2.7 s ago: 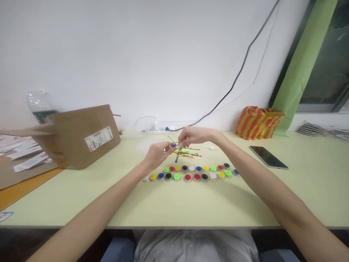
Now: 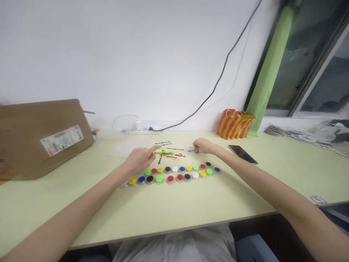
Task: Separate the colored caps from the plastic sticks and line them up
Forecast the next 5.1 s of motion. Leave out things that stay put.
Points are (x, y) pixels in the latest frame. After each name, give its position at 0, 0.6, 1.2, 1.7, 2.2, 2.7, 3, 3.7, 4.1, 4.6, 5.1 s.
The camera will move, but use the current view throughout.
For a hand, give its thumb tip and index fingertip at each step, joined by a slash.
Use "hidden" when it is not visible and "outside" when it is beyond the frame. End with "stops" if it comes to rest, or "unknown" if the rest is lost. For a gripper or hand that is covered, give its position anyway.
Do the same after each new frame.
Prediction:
green cap: (148, 172) (148, 172) hidden hidden hidden (161, 145) (171, 154) (174, 155) stops
green plastic stick: hidden hidden hidden hidden (168, 152) (175, 147) (171, 160) (178, 156) stops
left hand: (153, 154)/(159, 148) (154, 155)/(159, 154) (151, 174)/(146, 172) (154, 168)/(152, 168) (152, 165)/(150, 166) (171, 151)/(165, 147) (175, 159)/(175, 155) (175, 163)/(179, 155) (173, 160)/(179, 156) (171, 160)/(180, 152) (172, 158)/(177, 149)
right hand: (199, 151)/(197, 152) (197, 151)/(196, 153) (196, 149)/(190, 148) (178, 155)/(175, 155) (172, 153)/(171, 155) (176, 147)/(176, 147) (174, 157)/(173, 158) (176, 155)/(179, 157) (175, 157)/(179, 156) (174, 159)/(175, 152) (176, 156)/(173, 148)

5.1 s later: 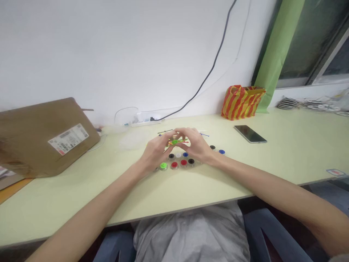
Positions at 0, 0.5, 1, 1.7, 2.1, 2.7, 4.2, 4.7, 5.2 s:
green cap: (174, 142) (199, 123) (198, 128) (197, 135) (199, 138) (199, 138) (199, 138) hidden hidden
green plastic stick: (178, 142) (201, 122) (198, 128) (196, 135) (198, 137) (198, 137) (198, 137) hidden hidden
red cap: hidden hidden hidden hidden hidden hidden hidden (161, 142) (167, 145)
left hand: (173, 145)/(177, 136) (167, 141)/(172, 132) (167, 141)/(174, 132) (167, 141)/(174, 132) (168, 141)/(175, 132) (168, 149)/(172, 154) (158, 148)/(158, 145) (166, 144)/(164, 145) (174, 149)/(167, 148)
right hand: (176, 142)/(172, 135) (199, 124)/(198, 123) (198, 133)/(196, 133) (200, 134)/(200, 137) (203, 136)/(203, 137) (201, 134)/(201, 135) (169, 145)/(171, 146) (179, 136)/(177, 137) (179, 137)/(175, 139)

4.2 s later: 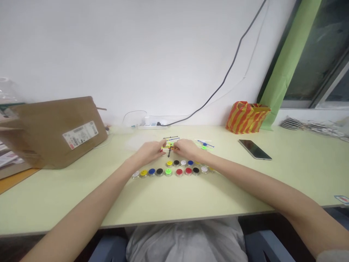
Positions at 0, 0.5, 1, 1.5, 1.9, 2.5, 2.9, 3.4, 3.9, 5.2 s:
red cap: hidden (170, 146) (175, 151) (179, 151) (180, 150) (182, 147) (185, 145) (184, 145) (184, 146) (204, 148)
red plastic stick: hidden (179, 143) (183, 147) (179, 146) (179, 148) (183, 147) (187, 146) (185, 145) (186, 145) (201, 146)
left hand: (164, 152)/(164, 150) (173, 149)/(171, 150) (181, 155)/(173, 154) (186, 155)/(182, 153) (187, 153)/(182, 153) (188, 152)/(187, 151) (185, 145)/(191, 150) (185, 148)/(186, 146) (187, 151)/(184, 147) (175, 148)/(181, 138)
right hand: (175, 150)/(177, 152) (186, 143)/(184, 144) (187, 144)/(182, 145) (182, 150)/(181, 149) (183, 149)/(183, 151) (183, 151)/(182, 149) (186, 146)/(185, 145) (185, 148)/(180, 142) (187, 142)/(188, 145) (202, 149)/(202, 148)

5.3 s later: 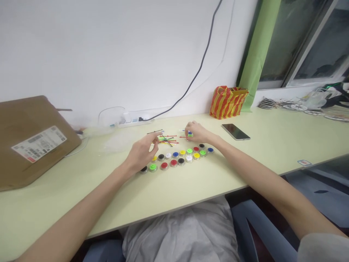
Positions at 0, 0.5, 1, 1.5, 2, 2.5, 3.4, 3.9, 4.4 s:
yellow cap: (154, 158) (153, 153) (152, 148) (152, 146) (151, 144) (155, 144) (154, 155) (155, 156) (150, 148)
left hand: (157, 143)/(163, 135) (160, 155)/(158, 158) (153, 151)/(154, 151) (155, 146)/(158, 146) (159, 145)/(157, 144) (157, 148)/(158, 146) (156, 157)/(153, 157) (157, 159)/(157, 159) (153, 151)/(152, 149)
right hand: (189, 139)/(187, 137) (191, 128)/(187, 130) (180, 138)/(171, 140) (166, 141)/(167, 143) (168, 139)/(168, 139) (172, 139)/(170, 140) (194, 130)/(191, 131) (188, 130)/(186, 133) (173, 137)/(171, 139)

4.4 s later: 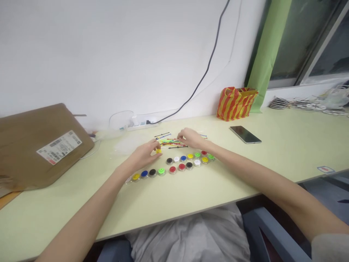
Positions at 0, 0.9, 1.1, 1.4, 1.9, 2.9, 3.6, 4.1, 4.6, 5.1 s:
yellow cap: (159, 151) (148, 135) (147, 134) (158, 138) (168, 143) (169, 146) (197, 146) stops
yellow plastic stick: hidden hidden hidden (164, 127) (165, 143) (166, 148) (197, 144) stops
black cap: (169, 160) (169, 160) (169, 160) (169, 160) (169, 160) (169, 160) (169, 160) (170, 159) (163, 151) (159, 145)
left hand: (161, 154)/(160, 152) (148, 138)/(150, 133) (148, 137)/(148, 132) (158, 142)/(159, 137) (174, 148)/(172, 143) (175, 149)/(172, 147) (159, 144)/(161, 130) (171, 159)/(171, 158) (167, 153)/(166, 152) (164, 147)/(163, 144)
right hand: (180, 139)/(178, 141) (158, 145)/(157, 147) unknown

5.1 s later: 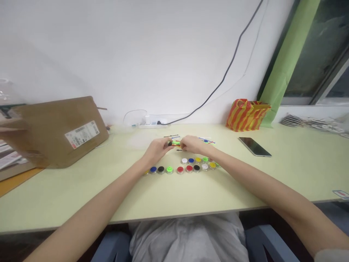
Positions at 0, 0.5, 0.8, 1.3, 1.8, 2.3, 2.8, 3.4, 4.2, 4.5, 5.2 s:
black cap: (170, 144) (173, 145) (179, 148) (180, 148) (181, 144) (184, 142) (220, 129) (216, 138) (220, 140) stops
black plastic stick: hidden (181, 137) (182, 144) (181, 146) (180, 142) (182, 139) (219, 128) (216, 137) (222, 139) stops
clear plastic bag: (140, 141) (140, 141) (140, 141) (140, 141) (140, 141) (140, 141) (140, 141) (142, 141) (175, 134) (183, 135) (178, 133)
left hand: (174, 146)/(173, 144) (179, 148)/(173, 148) (183, 152)/(177, 151) (185, 152)/(176, 154) (184, 145)/(181, 150) (186, 144)/(183, 148) (177, 147)/(181, 144) (146, 143)/(144, 144) (166, 137)/(171, 135) (170, 142)/(174, 141) (165, 134)/(161, 129)
right hand: (186, 149)/(184, 150) (186, 141)/(186, 143) (179, 147)/(183, 144) (180, 148)/(185, 149) (183, 144)/(181, 146) (179, 150)/(184, 147) (219, 132)/(217, 130) (223, 138)/(217, 134) (190, 142)/(183, 130) (193, 135)/(189, 137) (197, 131)/(193, 138)

